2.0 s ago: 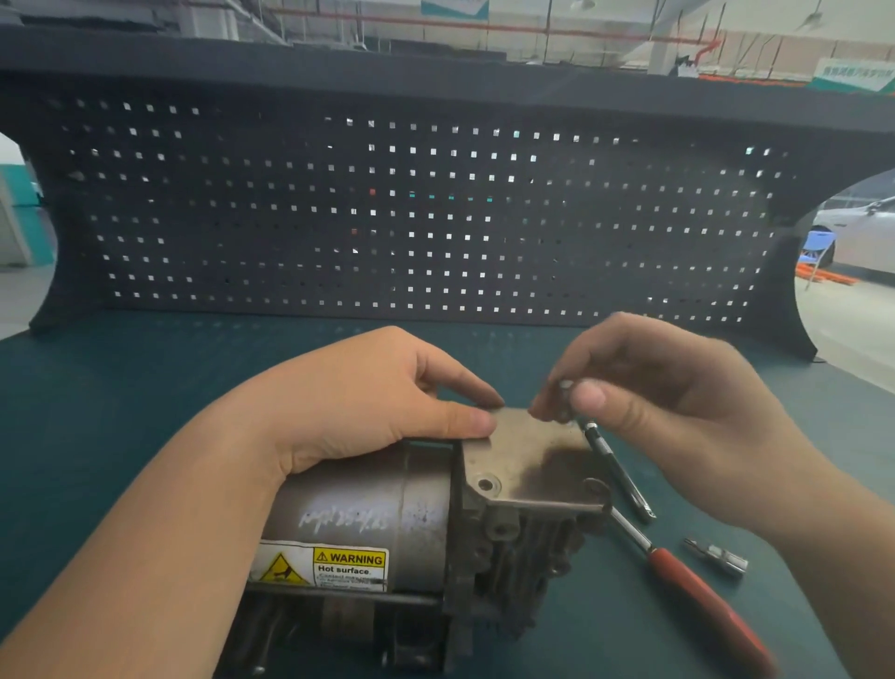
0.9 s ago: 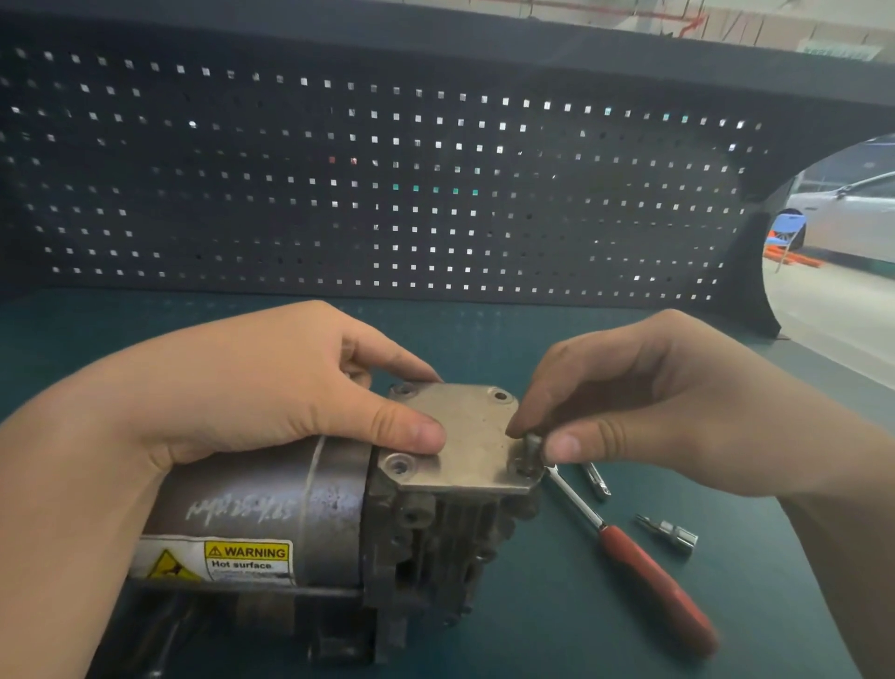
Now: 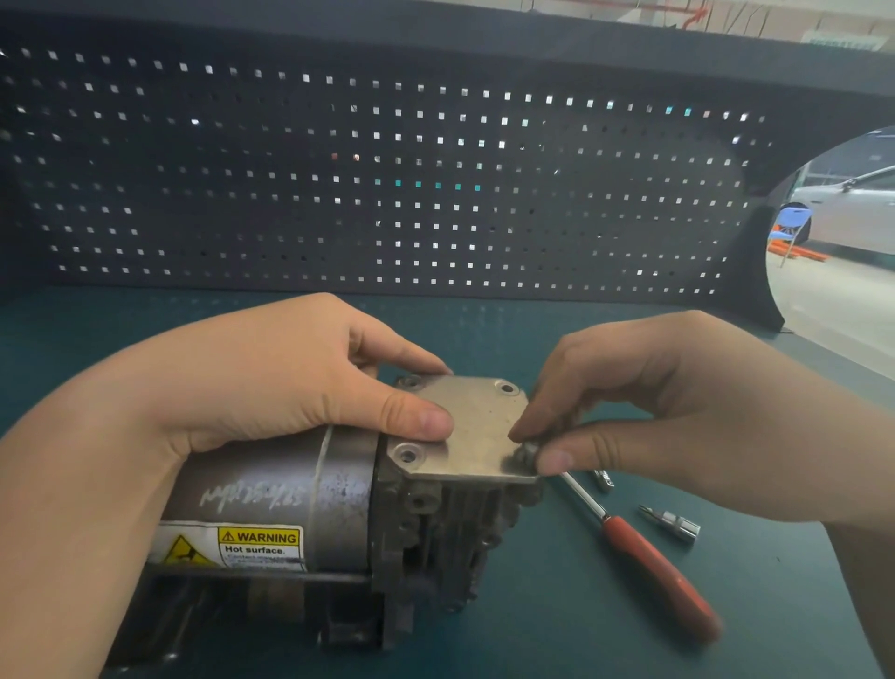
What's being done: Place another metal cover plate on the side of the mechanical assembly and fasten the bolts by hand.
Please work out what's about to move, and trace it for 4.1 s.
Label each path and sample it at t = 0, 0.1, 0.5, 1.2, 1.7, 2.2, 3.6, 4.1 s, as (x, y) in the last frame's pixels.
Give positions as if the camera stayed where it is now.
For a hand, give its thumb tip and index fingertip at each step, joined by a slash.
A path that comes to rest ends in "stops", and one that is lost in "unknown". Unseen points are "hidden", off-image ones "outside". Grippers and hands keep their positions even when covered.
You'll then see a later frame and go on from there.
short steel bolt: hidden hidden hidden hidden hidden hidden (357, 249) (429, 284)
left hand: (462, 431)/(485, 351) (459, 429)/(483, 350) (462, 426)/(482, 353) (463, 429)/(482, 353) (465, 430)/(482, 356) (468, 427)/(480, 357) (284, 166)/(431, 277) (372, 216)/(437, 290)
right hand: (530, 478)/(505, 432) (522, 489)/(507, 427) (526, 489)/(492, 416) (530, 500)/(523, 458) (535, 464)/(507, 435) (532, 482)/(513, 453) (360, 243)/(343, 260) (427, 296)/(431, 294)

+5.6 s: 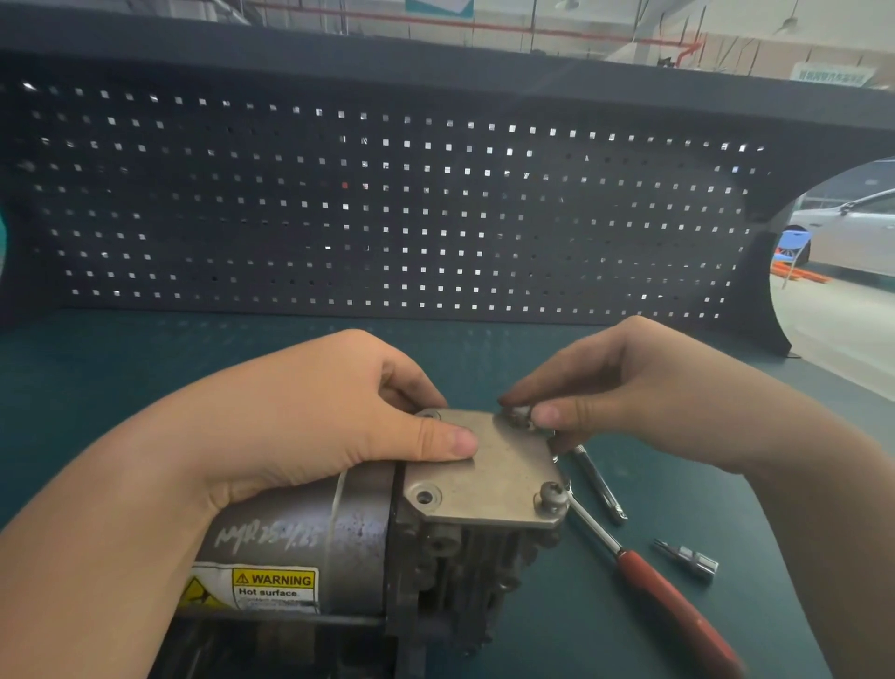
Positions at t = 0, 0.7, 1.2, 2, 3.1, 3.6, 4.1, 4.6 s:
left hand: (506, 460)/(484, 420) (495, 457)/(487, 420) (492, 458)/(479, 421) (491, 452)/(479, 426) (496, 450)/(483, 419) (503, 388)/(462, 408) (170, 83)/(326, 163) (458, 441)/(452, 364)
right hand: (536, 431)/(500, 410) (524, 428)/(527, 429) (523, 428)/(516, 427) (522, 428)/(502, 418) (511, 411)/(513, 398) (537, 329)/(537, 370) (303, 306)/(286, 313) (429, 369)/(416, 371)

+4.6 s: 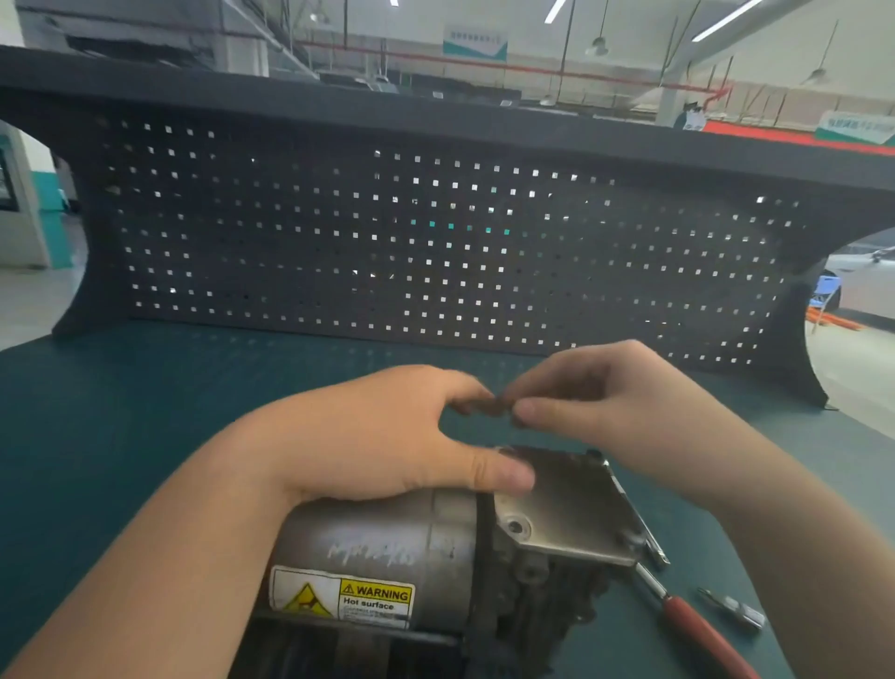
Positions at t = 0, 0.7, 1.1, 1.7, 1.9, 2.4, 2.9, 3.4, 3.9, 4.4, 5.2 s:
short steel bolt: (508, 410) (503, 438) (506, 443) (506, 449) (504, 447) (511, 453) (502, 450) (513, 451) (502, 445) (494, 456) hidden
left hand: (553, 480)/(528, 406) (535, 518)/(512, 483) (536, 518)/(522, 483) (528, 513)/(522, 491) (530, 514)/(525, 490) (530, 511)/(519, 497) (524, 509)/(514, 496) (451, 290)/(470, 365) (545, 500)/(516, 471) (538, 497)/(522, 457) (539, 502)/(527, 465)
right hand: (508, 409)/(500, 412) (513, 443)/(495, 424) (506, 446)/(491, 425) (508, 452)/(493, 439) (495, 453)/(501, 441) (496, 437)/(491, 435) (487, 446)/(505, 446) (517, 433)/(495, 408) (496, 439)/(477, 446) (490, 455)/(494, 441) (489, 452)/(492, 453)

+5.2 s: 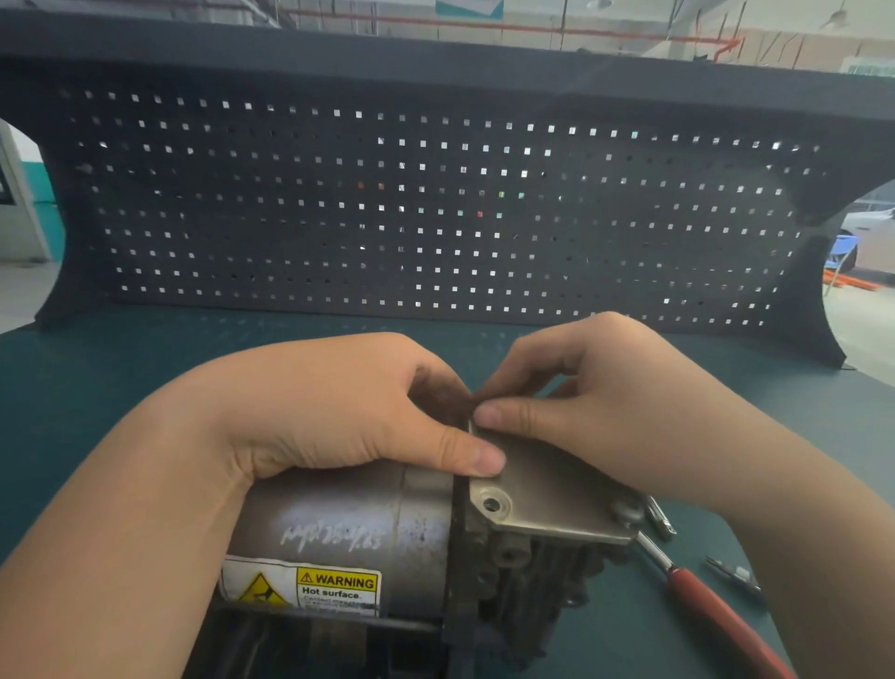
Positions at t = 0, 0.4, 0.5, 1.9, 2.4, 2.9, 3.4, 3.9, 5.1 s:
short steel bolt: hidden hidden hidden (357, 358) (437, 333) (482, 484) (463, 518) (490, 499) hidden
left hand: (519, 475)/(511, 435) (517, 477)/(516, 435) (521, 477)/(514, 435) (352, 158)/(446, 293) (334, 152)/(504, 218) (534, 590)/(509, 387) (530, 616)/(518, 455) (517, 613)/(493, 413) (508, 589)/(512, 476)
right hand: (465, 422)/(469, 422) (458, 427)/(477, 423) (450, 436)/(494, 412) (535, 282)/(520, 318) (443, 345)/(413, 335) (476, 481)/(463, 494) (428, 547)/(394, 483) (482, 502)/(450, 507) (461, 489)/(498, 462)

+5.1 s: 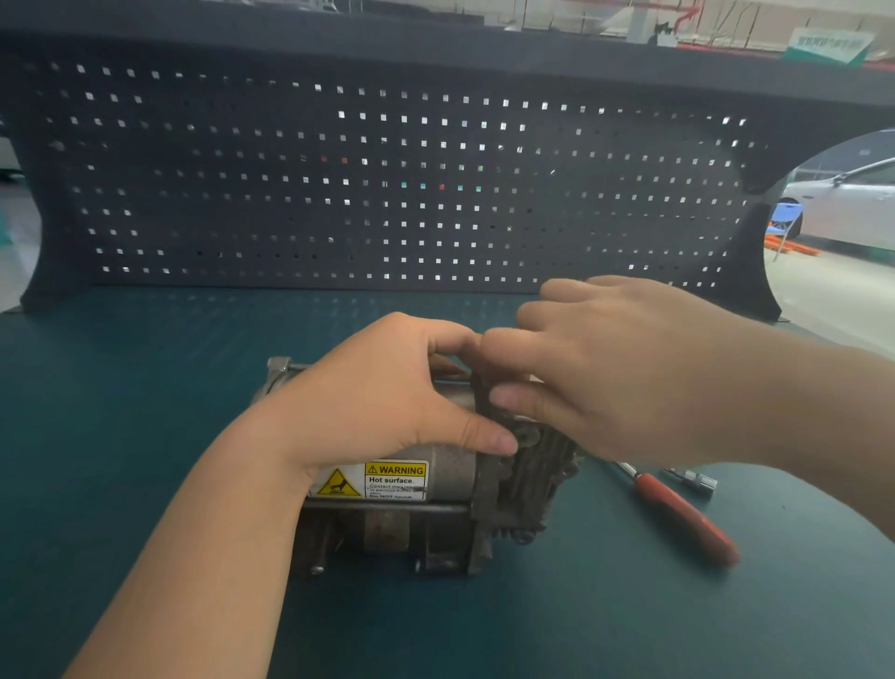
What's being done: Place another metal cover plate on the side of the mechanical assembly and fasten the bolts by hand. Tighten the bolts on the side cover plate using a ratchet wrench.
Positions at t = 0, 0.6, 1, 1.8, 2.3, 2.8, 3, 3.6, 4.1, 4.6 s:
red-handled ratchet wrench: (647, 486) (647, 486) (647, 486) (690, 412) (878, 390) (811, 348) (814, 336) (806, 343) (891, 493) outside
left hand: (523, 458)/(519, 388) (524, 461)/(522, 387) (524, 460)/(518, 393) (593, 432)/(569, 382) (528, 377)/(614, 344) (540, 372)/(607, 355) (567, 353)/(625, 355) (661, 369)/(688, 343) (629, 360)/(677, 359) (628, 363)/(680, 370)
right hand: (488, 389)/(507, 380) (483, 396)/(487, 399) (458, 394)/(517, 401) (665, 395)/(678, 421) (772, 361)/(790, 429) (727, 324)/(733, 380) (725, 316)/(736, 368) (699, 327)/(721, 367) outside/(811, 564) (777, 452)/(818, 446)

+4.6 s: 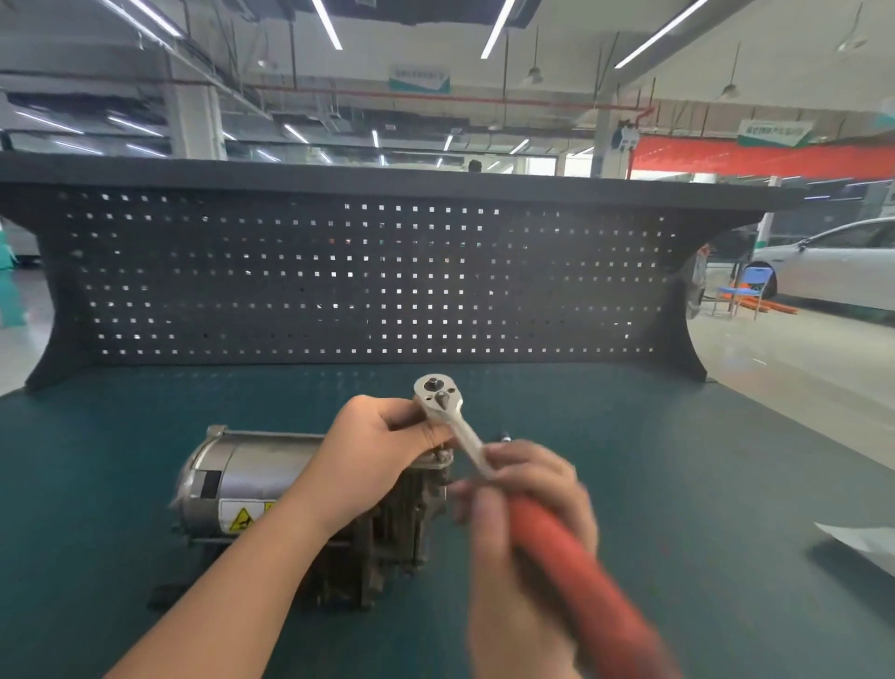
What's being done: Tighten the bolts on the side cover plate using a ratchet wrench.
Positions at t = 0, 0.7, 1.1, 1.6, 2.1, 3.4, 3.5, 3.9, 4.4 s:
red-handled ratchet wrench: (515, 511) (570, 479) (601, 443) (567, 384) (599, 420) (612, 462) (588, 397) (562, 512) (564, 491)
left hand: (456, 422)/(473, 426) (453, 422)/(472, 423) (465, 412)/(474, 411) (453, 416)/(468, 424) (453, 422)/(470, 421) (465, 416)/(468, 410) (456, 413)/(464, 408) (468, 422)/(482, 418) (479, 425)/(486, 410)
right hand: (469, 473)/(474, 467) (511, 396)/(508, 428) (517, 362)/(546, 416) (528, 346)/(548, 374) (538, 354)/(559, 392) (543, 387)/(538, 402) (536, 373)/(541, 383) (478, 445)/(490, 443) (503, 403)/(489, 434)

